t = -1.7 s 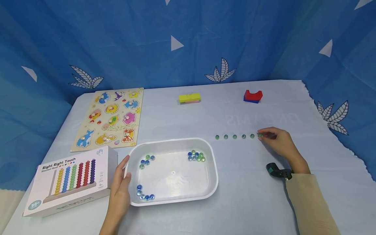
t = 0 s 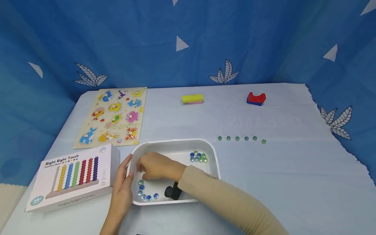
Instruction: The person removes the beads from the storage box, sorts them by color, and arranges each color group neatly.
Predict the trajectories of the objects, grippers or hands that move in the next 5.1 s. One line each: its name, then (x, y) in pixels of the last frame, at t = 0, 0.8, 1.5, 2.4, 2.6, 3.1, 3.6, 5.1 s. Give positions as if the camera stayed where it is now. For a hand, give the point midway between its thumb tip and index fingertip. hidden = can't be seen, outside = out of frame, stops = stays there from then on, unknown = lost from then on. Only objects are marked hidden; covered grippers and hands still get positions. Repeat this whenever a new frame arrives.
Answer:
green glass bead: (141, 182) (141, 192) (220, 143) (220, 149) stops
right hand: (139, 177) (139, 195) (218, 146) (220, 151) stops

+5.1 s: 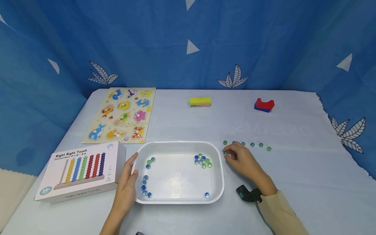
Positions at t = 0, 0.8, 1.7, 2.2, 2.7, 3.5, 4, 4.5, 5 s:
green glass bead: (149, 162) (149, 162) (149, 162) (149, 162) (149, 162) (149, 162) (149, 161) (148, 160) (204, 145)
right hand: (225, 155) (223, 155) (225, 155) (225, 155) (225, 155) (166, 152) (144, 164) (145, 163) (203, 147)

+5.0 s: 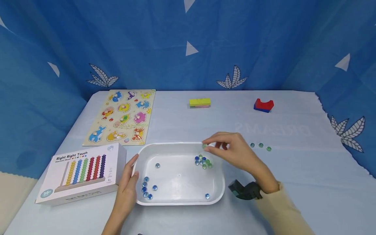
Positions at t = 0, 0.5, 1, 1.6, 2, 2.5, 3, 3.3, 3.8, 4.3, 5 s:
green glass bead: (204, 146) (249, 153) (236, 155) stops
right hand: (203, 148) (248, 154) (237, 158) (236, 157) (235, 157) (235, 157) (237, 156) (237, 155) (221, 164) (215, 157) (199, 148)

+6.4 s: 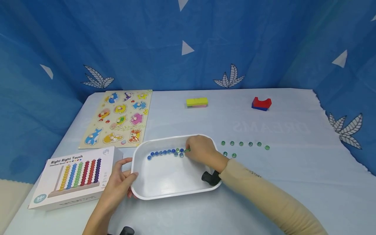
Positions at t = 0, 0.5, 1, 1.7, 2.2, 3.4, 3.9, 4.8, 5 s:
green glass bead: (188, 148) (188, 141) (227, 143) (249, 157) (244, 155) (244, 156) (243, 155) hidden hidden
right hand: (186, 153) (187, 144) (226, 144) (250, 160) (245, 158) (245, 158) (244, 158) (229, 149) (207, 143)

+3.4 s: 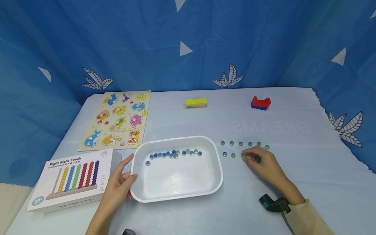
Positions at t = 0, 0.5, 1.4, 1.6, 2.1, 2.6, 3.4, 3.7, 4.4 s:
green glass bead: hidden hidden hidden hidden hidden (177, 158) (185, 149) (225, 146) (260, 156)
right hand: (245, 158) (244, 158) (229, 149) (206, 143) (170, 154) (174, 161) (184, 153) (224, 149) (262, 159)

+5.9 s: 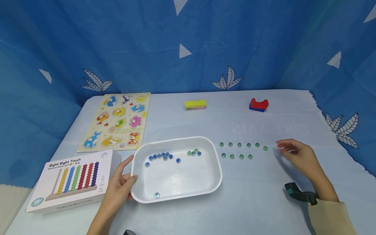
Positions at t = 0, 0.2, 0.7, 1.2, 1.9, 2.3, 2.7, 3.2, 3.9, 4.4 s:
right hand: (279, 147) (273, 150) (267, 148) (269, 147) (269, 147) (267, 146) (268, 146) (268, 146) (268, 146) (243, 132)

